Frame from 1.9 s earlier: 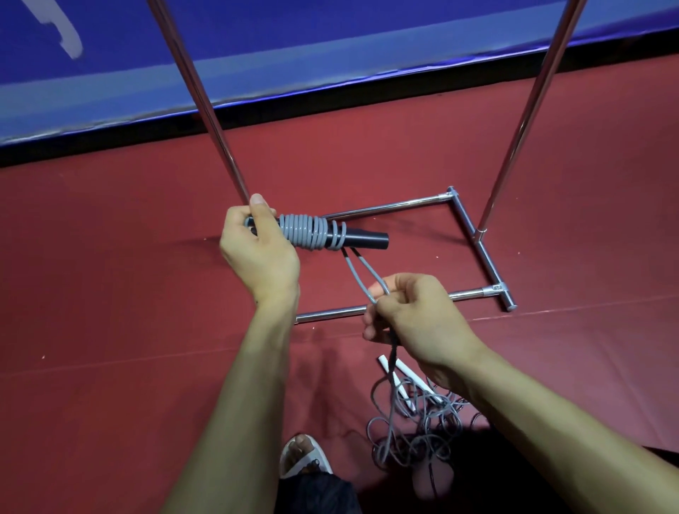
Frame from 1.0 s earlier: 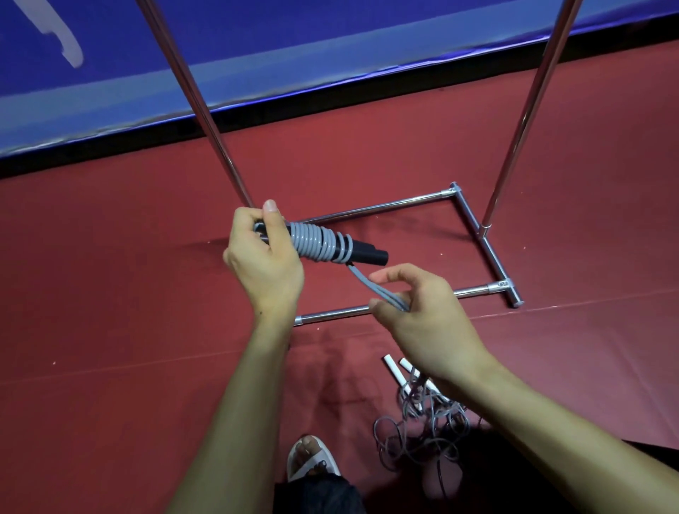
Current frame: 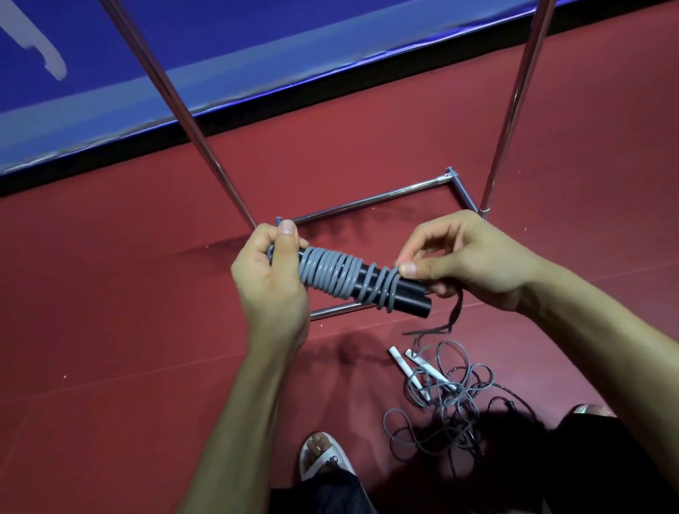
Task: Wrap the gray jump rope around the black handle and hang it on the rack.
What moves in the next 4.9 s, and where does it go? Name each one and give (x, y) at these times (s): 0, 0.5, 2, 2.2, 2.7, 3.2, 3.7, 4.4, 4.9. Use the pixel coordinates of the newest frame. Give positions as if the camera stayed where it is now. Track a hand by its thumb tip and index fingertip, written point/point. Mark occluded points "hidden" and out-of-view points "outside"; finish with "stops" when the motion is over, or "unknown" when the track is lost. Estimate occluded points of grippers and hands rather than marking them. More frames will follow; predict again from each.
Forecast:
gray jump rope with black handles: (344, 277) (358, 276) (382, 280) (387, 280) (397, 294) (396, 292) (361, 250) (343, 247) (361, 241)
left hand: (287, 218)/(306, 249) (302, 220)/(318, 247) (353, 255)/(347, 262) (351, 257)/(346, 262) (360, 265)/(354, 270) (357, 261)/(345, 268) (321, 236)/(311, 248) (296, 236)/(292, 243) (316, 230)/(314, 239)
right hand: (395, 282)/(400, 277) (390, 275)/(385, 276) (390, 264)/(394, 256) (395, 261)/(403, 260) (412, 264)/(427, 262) (430, 267)/(421, 266) (389, 265)/(388, 260) (392, 262)/(390, 260) (393, 239)/(389, 270)

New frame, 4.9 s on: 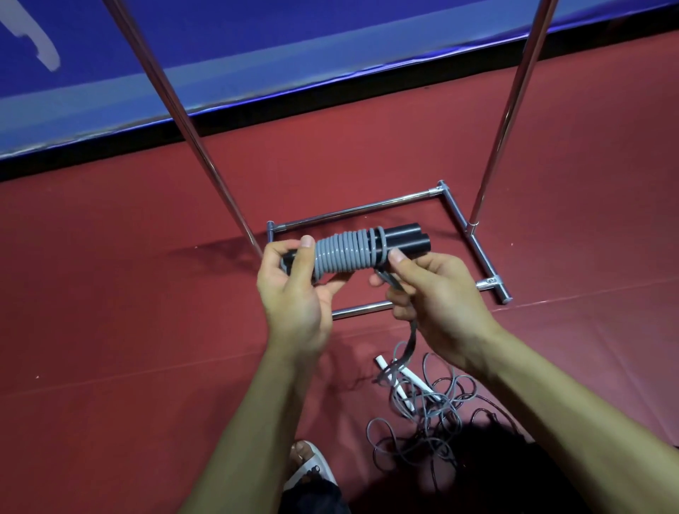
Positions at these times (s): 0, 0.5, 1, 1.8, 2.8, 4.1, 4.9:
gray jump rope with black handles: (353, 250) (365, 254) (356, 252) (351, 250) (361, 271) (369, 315) (359, 320)
left hand: (309, 238)/(307, 246) (330, 249)/(322, 257) (318, 248)/(311, 254) (314, 243)/(305, 252) (336, 254)/(324, 256) (352, 293)/(349, 288) (329, 302)/(328, 298)
right hand: (386, 250)/(380, 281) (393, 243)/(411, 278) (395, 271)/(396, 284) (396, 289)/(383, 292) (404, 292)/(405, 284) (397, 321)/(409, 310) (387, 303)/(402, 309)

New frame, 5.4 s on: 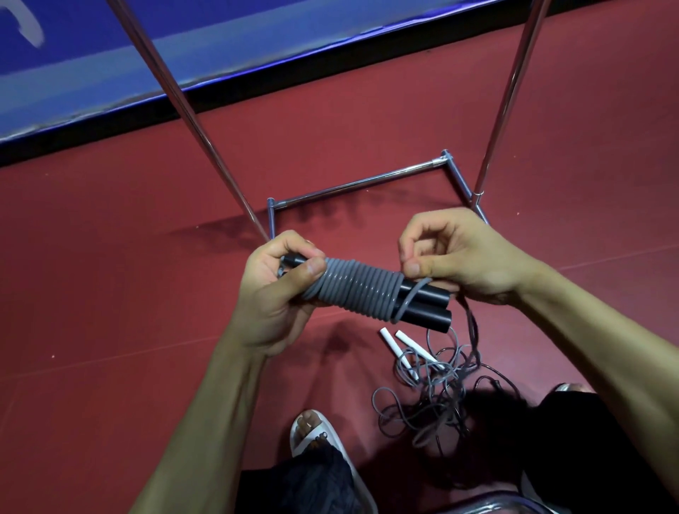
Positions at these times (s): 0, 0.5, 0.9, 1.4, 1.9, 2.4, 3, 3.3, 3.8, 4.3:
gray jump rope with black handles: (363, 289) (349, 256) (345, 242) (347, 243) (340, 238) (359, 237) (355, 236) (360, 238) stops
left hand: (340, 275)/(321, 264) (304, 241)/(303, 245) (302, 233)/(298, 236) (303, 231)/(301, 235) (300, 228)/(295, 232) (324, 238)/(334, 230) (328, 245)/(327, 232) (341, 245)/(331, 235) stops
right hand: (400, 275)/(407, 262) (385, 253)/(393, 239) (391, 243)/(374, 239) (389, 260)/(371, 244) (380, 237)/(372, 241) (401, 224)/(393, 234) (401, 245)/(408, 252) (399, 245)/(424, 253) (400, 260)/(414, 252) (417, 241)/(417, 230)

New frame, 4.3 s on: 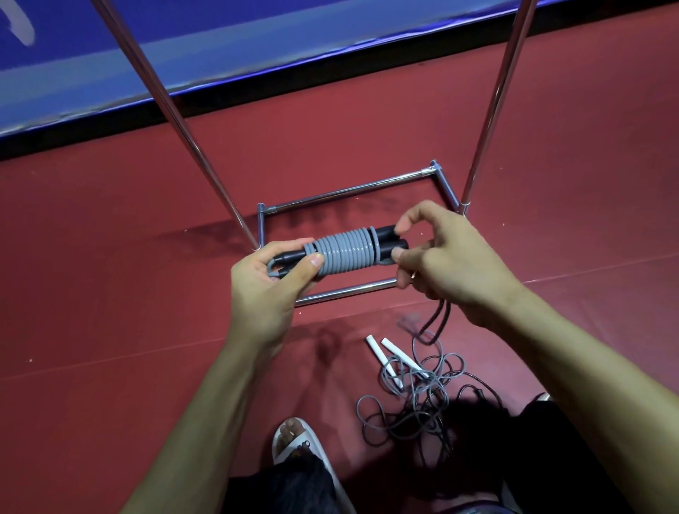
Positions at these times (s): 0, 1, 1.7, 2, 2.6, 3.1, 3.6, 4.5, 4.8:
gray jump rope with black handles: (341, 251) (346, 281) (354, 294) (354, 277) (335, 245) (334, 244) (339, 247) (322, 244) (327, 254)
left hand: (318, 256)/(316, 243) (323, 282)/(329, 264) (332, 300)/(332, 274) (321, 280)/(330, 260) (305, 250)/(305, 242) (298, 249)/(304, 236) (307, 249)/(308, 236) (297, 245)/(292, 228) (306, 253)/(300, 238)
right hand: (396, 251)/(395, 240) (385, 283)/(393, 277) (382, 274)/(402, 272) (391, 247)/(405, 244) (373, 242)/(350, 219) (370, 246)/(365, 248) (374, 233)/(368, 270) (362, 240)/(392, 258) (377, 248)/(394, 268)

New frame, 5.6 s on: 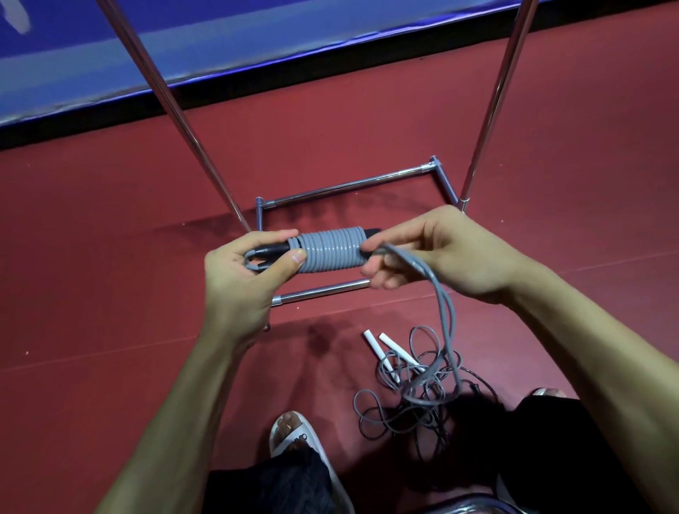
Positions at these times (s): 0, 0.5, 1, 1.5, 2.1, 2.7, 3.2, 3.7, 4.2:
gray jump rope with black handles: (324, 250) (327, 255) (339, 275) (345, 279) (339, 267) (330, 252) (333, 244) (341, 225) (335, 229)
left hand: (303, 249)/(301, 232) (305, 255)/(303, 238) (311, 272)/(315, 249) (317, 283)/(318, 256) (294, 262)/(303, 242) (286, 248)/(287, 233) (283, 239)/(284, 229) (311, 239)/(301, 214) (300, 235)/(301, 217)
right hand: (381, 258)/(362, 252) (386, 249)/(378, 248) (394, 269)/(395, 262) (397, 271)/(398, 265) (400, 235)/(384, 226) (381, 244)/(377, 222) (366, 245)/(370, 214) (387, 227)/(368, 199) (376, 221)/(375, 242)

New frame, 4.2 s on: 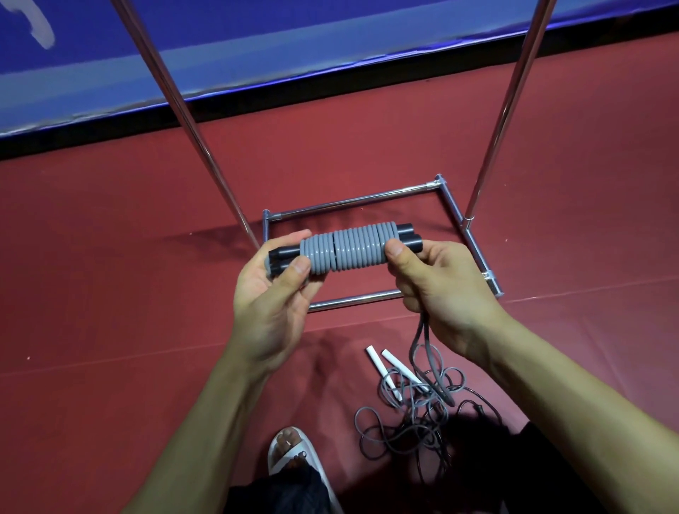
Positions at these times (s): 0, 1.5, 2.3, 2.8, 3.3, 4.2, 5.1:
gray jump rope with black handles: (346, 249) (324, 252) (350, 271) (356, 277) (342, 260) (343, 261) (344, 246)
left hand: (314, 255)/(313, 236) (294, 266)/(295, 237) (315, 285)/(317, 252) (317, 285)/(324, 256) (296, 271)/(305, 244) (298, 273)/(304, 244) (303, 263)/(304, 234)
right hand: (386, 243)/(385, 262) (411, 273)/(377, 249) (393, 241)/(402, 237) (398, 238)/(403, 243) (399, 260)/(389, 230) (393, 256)/(388, 242) (382, 249)/(379, 257)

